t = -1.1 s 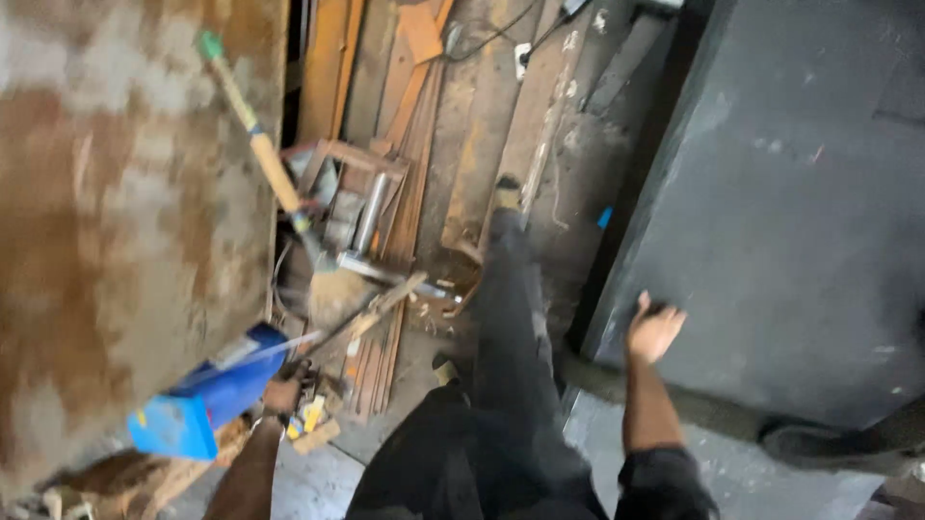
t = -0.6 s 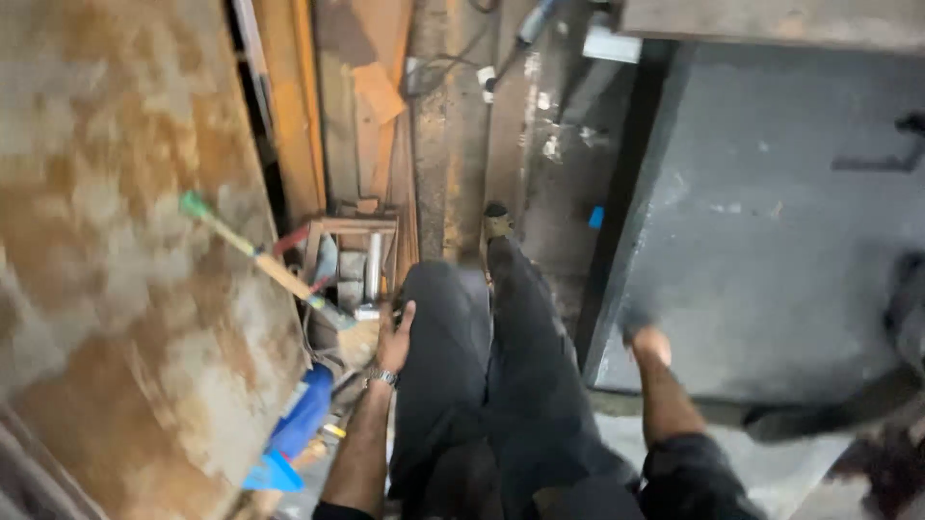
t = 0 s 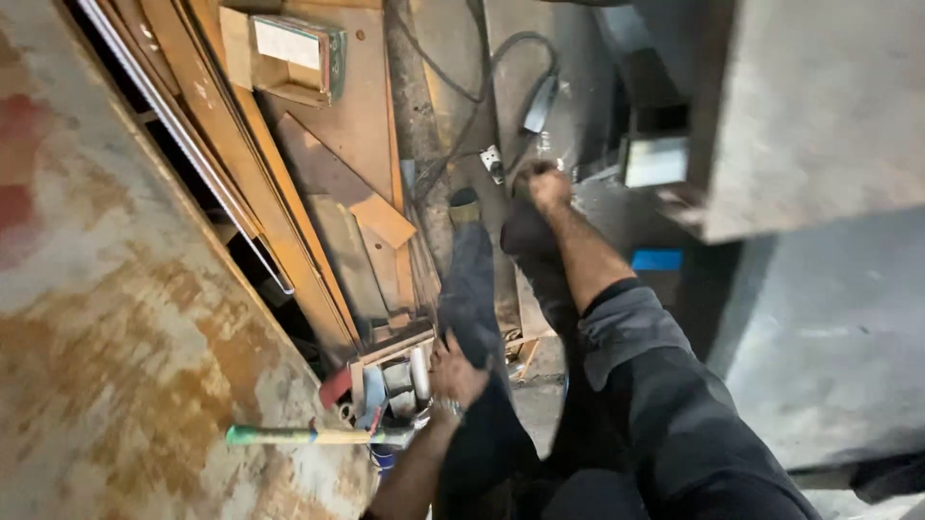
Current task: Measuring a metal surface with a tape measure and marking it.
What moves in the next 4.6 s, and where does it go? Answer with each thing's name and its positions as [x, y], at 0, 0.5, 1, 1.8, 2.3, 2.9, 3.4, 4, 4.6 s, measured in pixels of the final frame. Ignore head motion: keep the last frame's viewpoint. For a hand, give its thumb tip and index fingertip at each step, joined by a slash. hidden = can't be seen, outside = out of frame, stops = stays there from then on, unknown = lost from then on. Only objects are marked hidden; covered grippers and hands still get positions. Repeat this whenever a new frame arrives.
dark corded angle grinder: [539, 104] [546, 106] [553, 118] [554, 106] [549, 106] hidden hidden hidden hidden
left hand: [492, 360]/[442, 326] [476, 345]/[433, 320] [478, 348]/[438, 325] [478, 354]/[438, 329] [426, 372]/[400, 343] [250, 150]/[232, 143] unknown
right hand: [529, 171]/[540, 176] [542, 102]/[559, 107] [535, 134]/[542, 133] [531, 130]/[566, 134] [427, 194]/[441, 174] outside unknown

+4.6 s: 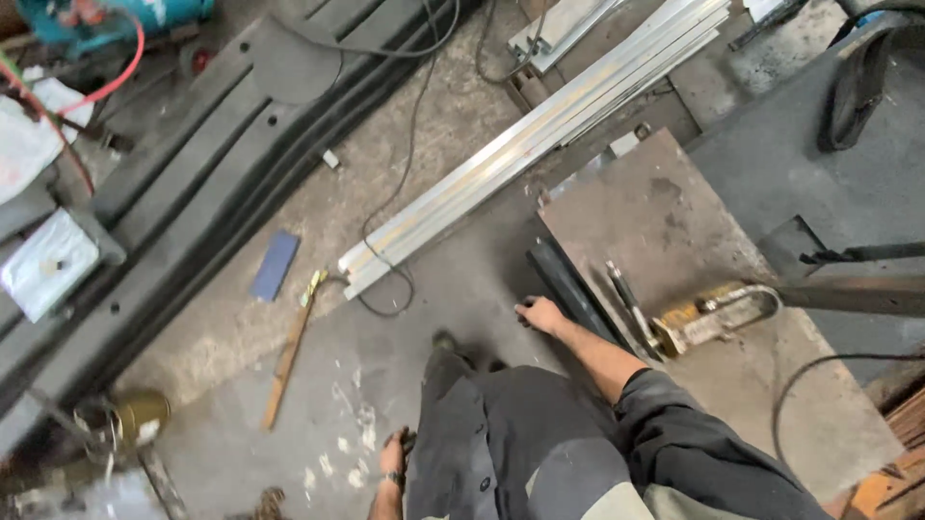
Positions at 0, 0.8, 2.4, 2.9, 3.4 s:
left hand: [402, 424]/[409, 419] [383, 127]/[383, 135] outside unknown
right hand: [515, 308]/[521, 308] [516, 114]/[523, 125] outside outside outside

